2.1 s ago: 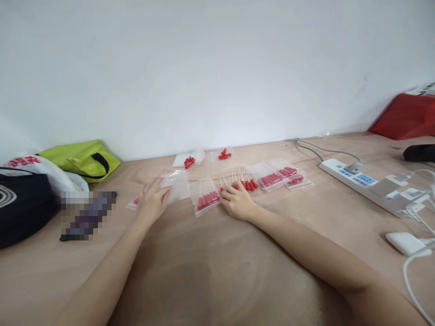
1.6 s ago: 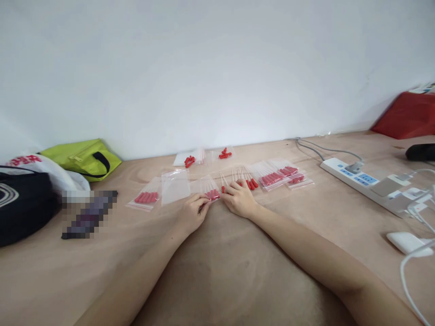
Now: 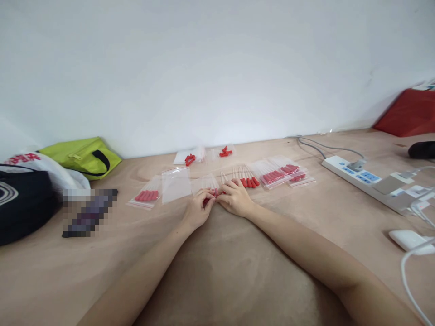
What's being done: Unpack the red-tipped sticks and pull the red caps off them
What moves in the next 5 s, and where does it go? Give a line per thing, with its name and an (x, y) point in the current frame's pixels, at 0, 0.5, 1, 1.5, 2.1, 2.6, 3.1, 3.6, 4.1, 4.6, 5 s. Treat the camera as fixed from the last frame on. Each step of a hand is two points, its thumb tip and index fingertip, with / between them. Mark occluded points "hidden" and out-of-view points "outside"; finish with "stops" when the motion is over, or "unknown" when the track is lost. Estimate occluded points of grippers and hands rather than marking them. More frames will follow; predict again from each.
clear zip bag for red-tipped sticks: (210, 190) (210, 193) (222, 205) (223, 210) (220, 212) (218, 210) (219, 211) stops
bunch of red-capped sticks: hidden hidden hidden (225, 202) (222, 206) (222, 205) (226, 205) (235, 192) (246, 165) (228, 181) (227, 183)
bunch of red-capped sticks: hidden hidden hidden (222, 215) (221, 216) (219, 214) (218, 211) (219, 206) stops
left hand: (214, 198)/(215, 201) (208, 194)/(209, 197) (213, 203)/(216, 193) (214, 213)/(214, 206) (214, 217)/(209, 213) (214, 214)/(208, 212) (214, 214)/(210, 209) (213, 214)/(209, 207) (213, 214)/(210, 204) stops
right hand: (217, 199)/(218, 201) (215, 202)/(214, 204) (236, 203)/(234, 206) (234, 212)/(232, 203) (233, 227)/(231, 209) (232, 219)/(229, 208) (229, 216)/(231, 210) (236, 195)/(240, 192) (249, 167)/(247, 162) (233, 186)/(225, 183) (232, 187)/(227, 184)

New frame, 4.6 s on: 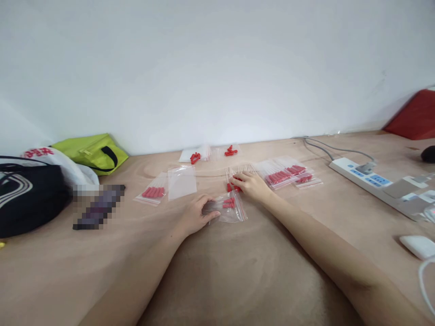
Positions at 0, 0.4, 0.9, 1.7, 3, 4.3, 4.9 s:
clear zip bag for red-tipped sticks: (227, 208) (227, 209) (228, 210) (228, 214) (182, 196) (184, 184) (184, 184)
clear zip bag for red-tipped sticks: (154, 190) (154, 190) (154, 190) (154, 190) (154, 190) (154, 191) (180, 196)
bunch of red-capped sticks: (226, 204) (226, 204) (227, 207) (240, 205) (222, 179) stops
left hand: (219, 213)/(216, 203) (219, 213)/(216, 201) (220, 216)/(220, 199) (222, 220)/(226, 200) (175, 200)/(169, 197) (157, 187)/(144, 184) unknown
right hand: (238, 185)/(230, 182) (237, 186)/(232, 183) (239, 208)/(238, 203) (239, 211)/(242, 206) (221, 191)/(217, 190) (228, 206)/(227, 207) (228, 207)/(226, 207)

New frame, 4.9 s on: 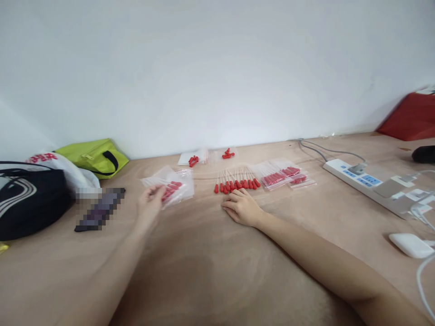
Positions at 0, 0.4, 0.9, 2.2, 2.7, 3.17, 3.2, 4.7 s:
clear zip bag for red-tipped sticks: (179, 199) (201, 203) (207, 200) stops
right hand: (225, 208)/(224, 208) (225, 209)/(223, 209) (221, 211)/(217, 208) (217, 205)/(214, 206) (216, 205)/(222, 210) (217, 199)/(220, 211) stops

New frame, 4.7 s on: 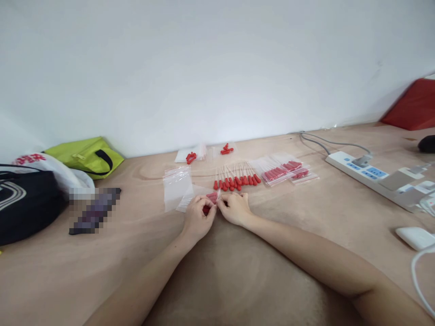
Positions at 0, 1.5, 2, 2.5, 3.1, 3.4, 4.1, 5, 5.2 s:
clear zip bag for red-tipped sticks: (206, 199) (207, 204) (208, 205) (212, 211) (213, 210) (213, 208) (213, 211) (207, 214) (207, 214)
bunch of red-capped sticks: hidden hidden hidden (214, 207) (215, 206) (217, 205) (230, 195) (212, 189) (212, 188)
left hand: (213, 205)/(213, 210) (205, 200)/(206, 207) (209, 217)/(205, 198) (214, 224)/(211, 203) (215, 224)/(205, 211) (215, 223)/(205, 211) (215, 224)/(204, 211) (217, 188)/(217, 189) (218, 189)/(217, 190)
right hand: (218, 200)/(220, 211) (223, 205)/(226, 207) (217, 212)/(218, 201) (223, 222)/(213, 206) (225, 218)/(218, 205) (220, 215)/(216, 208) (232, 196)/(233, 192) (220, 205)/(213, 205) (220, 207)/(211, 205)

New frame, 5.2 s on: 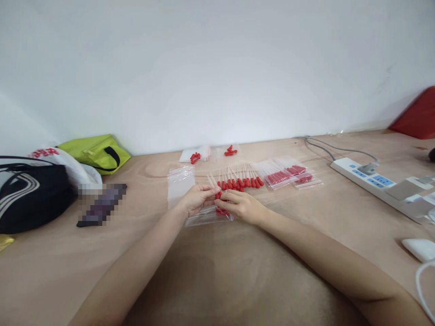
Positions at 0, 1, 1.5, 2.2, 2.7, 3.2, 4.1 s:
bunch of red-capped sticks: (215, 188) (208, 184) (209, 185) (214, 181) stops
bunch of red-capped sticks: (219, 213) (219, 213) (219, 213) (219, 210) (221, 212) (226, 212) (248, 194)
left hand: (221, 190)/(220, 191) (218, 180)/(210, 182) (213, 183)/(207, 187) (215, 215)/(217, 202) (217, 219)/(216, 201) (218, 219)/(217, 199) (216, 223)/(216, 201)
right hand: (223, 207)/(214, 206) (231, 205)/(231, 207) (230, 207)/(229, 207) (227, 210)/(222, 206) (225, 223)/(219, 211) (226, 221)/(229, 213) (250, 192)/(249, 190)

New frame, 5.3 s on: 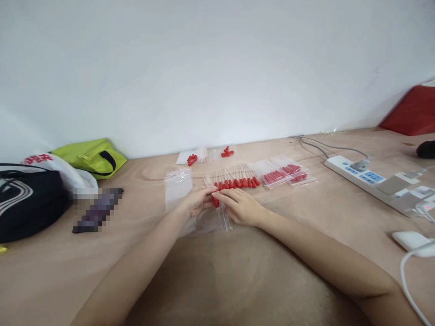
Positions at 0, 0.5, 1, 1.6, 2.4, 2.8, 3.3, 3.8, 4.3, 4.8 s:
clear zip bag for red-tipped sticks: (205, 220) (205, 220) (205, 220) (205, 220) (205, 220) (205, 220) (205, 220) (205, 222) (177, 189) (179, 186)
bunch of red-capped sticks: (213, 197) (209, 192) (206, 187) (205, 186) (205, 186) (207, 186) stops
single red-capped stick: hidden hidden hidden (189, 184) (187, 181) (202, 185) (207, 186) stops
right hand: (227, 206)/(213, 197) (225, 217)/(219, 216) (224, 216)/(220, 217) (219, 234)/(209, 225) (222, 231)/(215, 223) (222, 232)/(215, 223) (222, 231)/(215, 223) (234, 190)/(232, 190) (269, 175)/(281, 171) (276, 173)/(281, 177)

